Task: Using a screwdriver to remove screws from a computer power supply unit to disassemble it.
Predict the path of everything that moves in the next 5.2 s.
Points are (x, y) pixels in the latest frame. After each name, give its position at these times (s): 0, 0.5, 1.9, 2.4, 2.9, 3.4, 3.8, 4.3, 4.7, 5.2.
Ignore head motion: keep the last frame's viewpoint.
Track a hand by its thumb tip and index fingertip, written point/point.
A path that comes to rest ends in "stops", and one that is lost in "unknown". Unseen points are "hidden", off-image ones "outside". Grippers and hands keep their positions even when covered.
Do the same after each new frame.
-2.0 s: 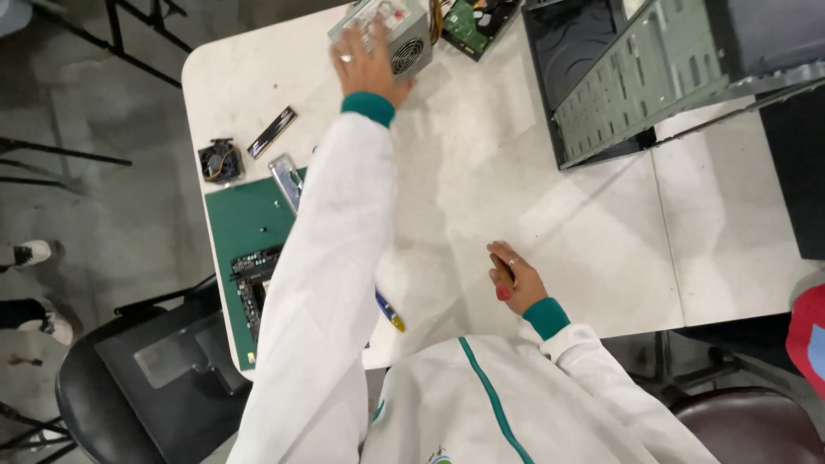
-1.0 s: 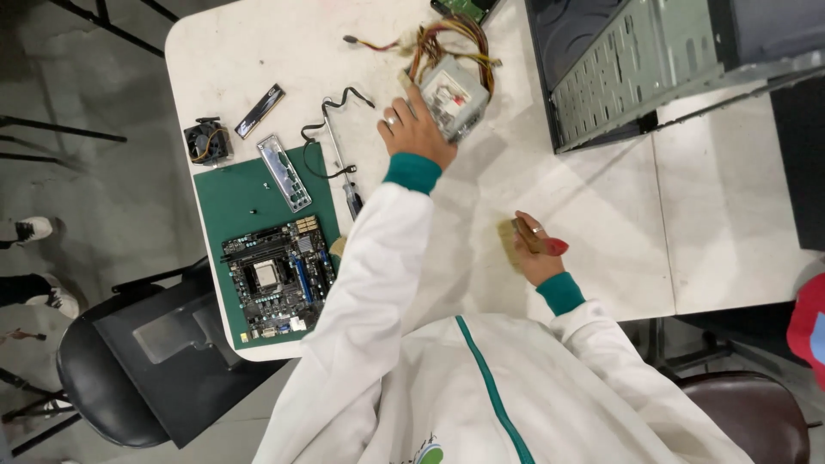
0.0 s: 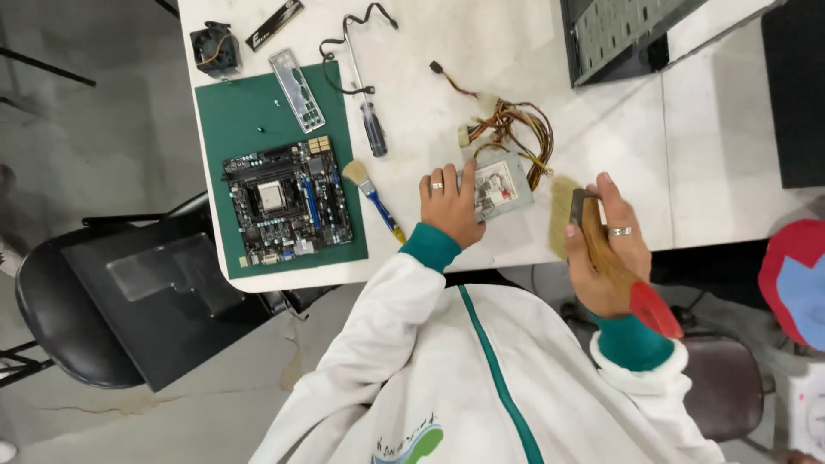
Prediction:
grey power supply unit with cables: (492, 188) (495, 188) (482, 184) (486, 194) (483, 192) (471, 170) stops
screwdriver with clear dark handle: (369, 112) (369, 112) (369, 112) (369, 112) (369, 112) (369, 112) (369, 112) (369, 112) (361, 96) (325, 118)
wide wooden brush with red tip: (603, 251) (591, 218) (572, 209) stops
round wire fan grille: hidden hidden (493, 194) (496, 186) (490, 184) (481, 164) (492, 161) stops
left hand: (472, 214)/(473, 160) (486, 218)/(474, 155) (432, 167)/(444, 197) (459, 185)/(429, 183) (477, 195)/(434, 181) (459, 180)/(416, 165) (424, 195)/(377, 191) (402, 161)/(377, 154) (375, 128)/(361, 135) (318, 127)/(300, 112)
right hand: (572, 223)/(602, 181) (569, 237)/(571, 222) (509, 175)/(528, 172) (542, 169)/(572, 146) (542, 150)/(546, 134) (566, 126)/(589, 108) (484, 216)/(506, 154) (527, 223)/(506, 185) (528, 217)/(523, 181) (527, 187)/(524, 169)

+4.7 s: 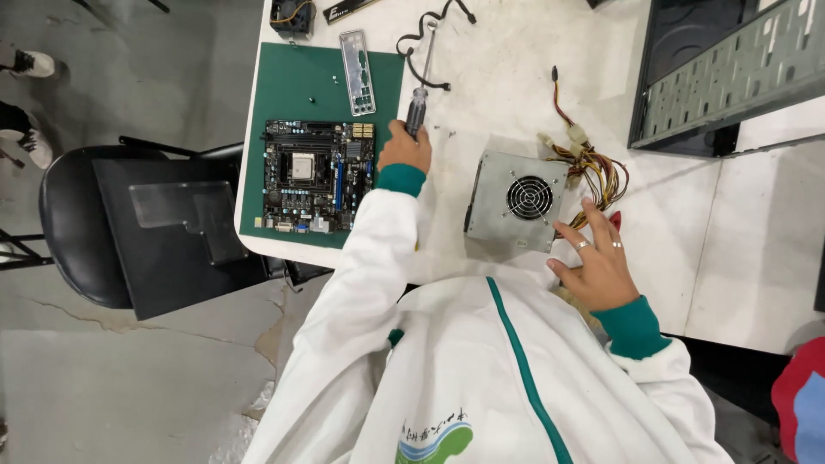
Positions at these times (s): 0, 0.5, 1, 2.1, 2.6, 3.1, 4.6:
screwdriver with clear dark handle: (419, 95) (384, 110) (572, 262) (666, 170) (655, 156) (646, 157) (630, 149)
left hand: (421, 129)/(405, 132) (370, 115)/(357, 94) (571, 286)/(574, 236) (542, 225)/(535, 181) (541, 215)/(529, 177) (541, 216)/(529, 178) (565, 192)/(581, 184)
right hand: (549, 261)/(554, 224) (560, 234)/(562, 216) (528, 246)/(542, 206) (633, 171)/(646, 159) (631, 164)/(641, 154) (632, 166)/(650, 161) (603, 171)/(614, 166)

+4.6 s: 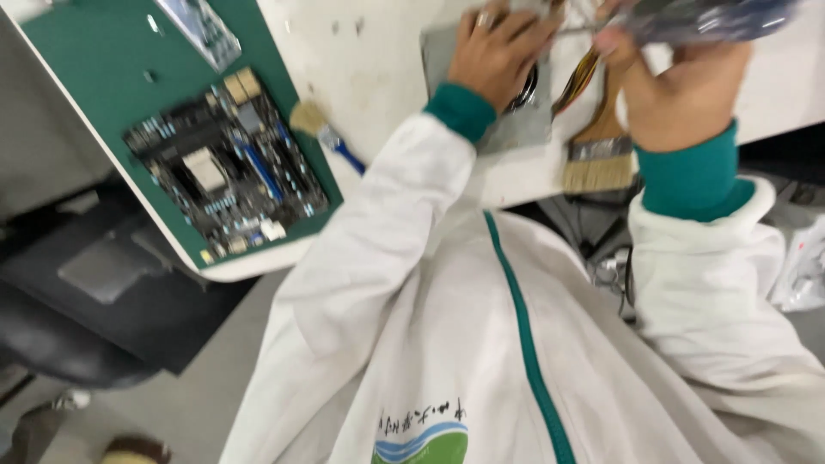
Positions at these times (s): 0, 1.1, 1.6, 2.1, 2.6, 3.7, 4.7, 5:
grey power supply unit with cables: (492, 85) (491, 85) (481, 98) (484, 105) (482, 112) (480, 112) (472, 99) (470, 97)
screwdriver with clear dark handle: (664, 21) (696, 16) outside (616, 40) (647, 89) (659, 48) (687, 144) (681, 149)
left hand: (540, 43)/(560, 24) (543, 46)/(549, 20) (523, 57)/(514, 32) (526, 53)/(525, 45) (540, 54)/(534, 22) (528, 56)/(520, 49) (514, 131)/(514, 101) (539, 116)/(532, 107)
right hand: (604, 40)/(619, 16) outside (618, 56)/(637, 53) (561, 102)/(587, 70) (656, 140)/(645, 84) (622, 32)/(650, 14) (690, 137)/(717, 118) (681, 142)/(707, 125)

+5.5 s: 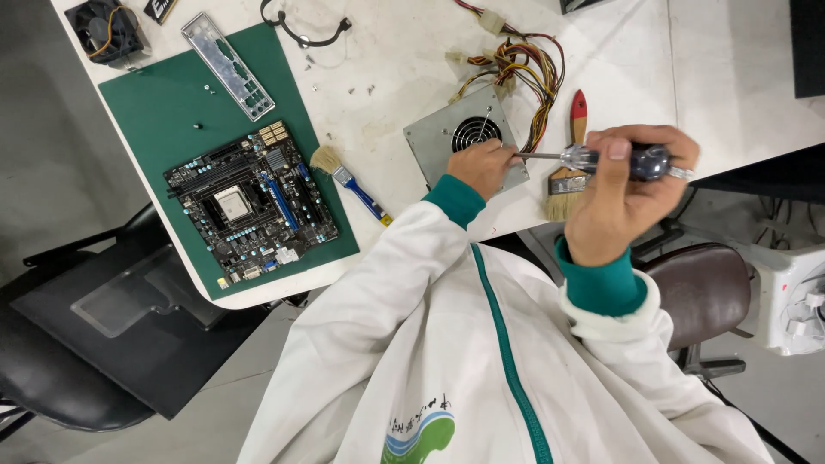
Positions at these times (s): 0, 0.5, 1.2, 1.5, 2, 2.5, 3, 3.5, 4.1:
screwdriver with clear dark handle: (599, 159) (583, 170) (551, 191) (592, 137) (591, 154) (561, 140) (590, 153) (655, 156) (547, 105)
left hand: (519, 158)/(512, 155) (521, 152)/(513, 152) (520, 156)/(511, 154) (525, 154)/(519, 144) (535, 151)/(523, 149) (536, 156)/(525, 155) (511, 158)/(510, 152) (495, 173)/(493, 171) (448, 145)/(442, 124)
right hand: (620, 136)/(643, 138) (544, 169)/(565, 154) (518, 172)/(534, 148) (577, 91)/(595, 102) (552, 126)/(622, 105) (530, 150)/(592, 113) (581, 130)/(597, 120) (690, 129)/(687, 125) (555, 69)/(554, 87)

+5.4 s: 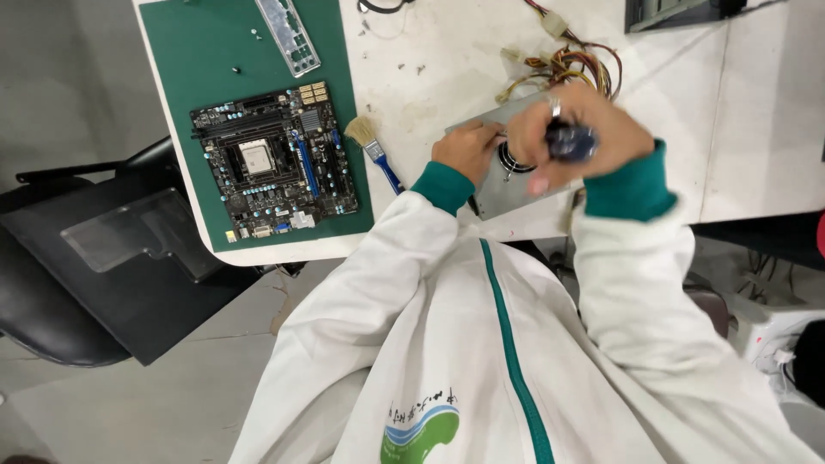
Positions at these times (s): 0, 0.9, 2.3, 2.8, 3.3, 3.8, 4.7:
screwdriver with clear dark handle: (557, 142) (536, 160) (569, 105) (589, 113) (676, 161) (634, 188) (630, 191)
left hand: (501, 135)/(502, 129) (489, 149)/(496, 138) (519, 127)/(524, 106) (499, 140)/(503, 117) (487, 128)/(484, 126) (474, 180)/(483, 177) (510, 179)/(512, 171)
right hand: (530, 163)/(549, 145) (506, 194)/(530, 181) (557, 113)/(605, 71) (568, 115)/(584, 90) (705, 128)/(703, 142) (651, 165)/(648, 180) (636, 167)/(628, 182)

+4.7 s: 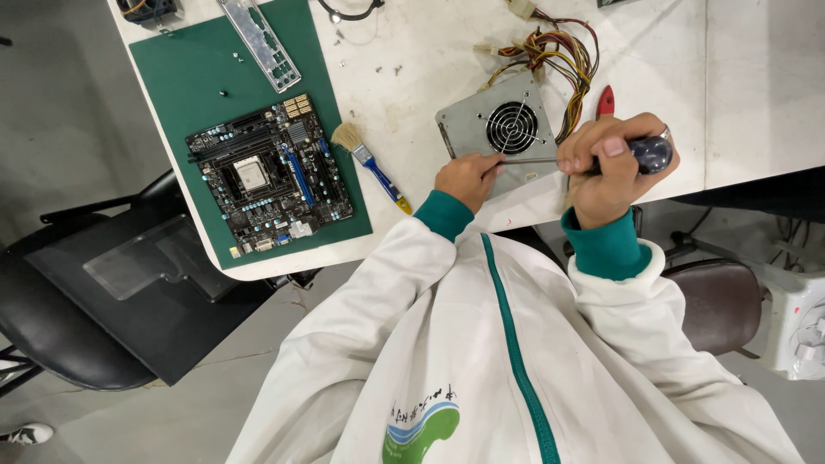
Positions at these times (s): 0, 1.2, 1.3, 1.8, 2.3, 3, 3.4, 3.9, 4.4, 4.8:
screwdriver with clear dark handle: (603, 157) (605, 104) (605, 116) (608, 115) (570, 141) (571, 178) (591, 140) (561, 187) (571, 147) (569, 139)
left hand: (500, 166)/(503, 158) (503, 162)/(512, 142) (502, 161)/(509, 140) (501, 161)/(506, 145) (503, 159)/(508, 143) (505, 164)/(507, 142) (507, 164)/(513, 143) (510, 161)/(513, 143) (520, 154)/(518, 154) (527, 155)/(510, 147)
right hand: (605, 132)/(601, 149) (612, 80)/(610, 88) (615, 93)/(612, 100) (618, 98)/(614, 101) (550, 123)/(571, 126) (554, 186)/(568, 184) (546, 127)/(578, 128) (515, 188)/(540, 155) (517, 184)/(562, 114) (510, 153)/(570, 107)

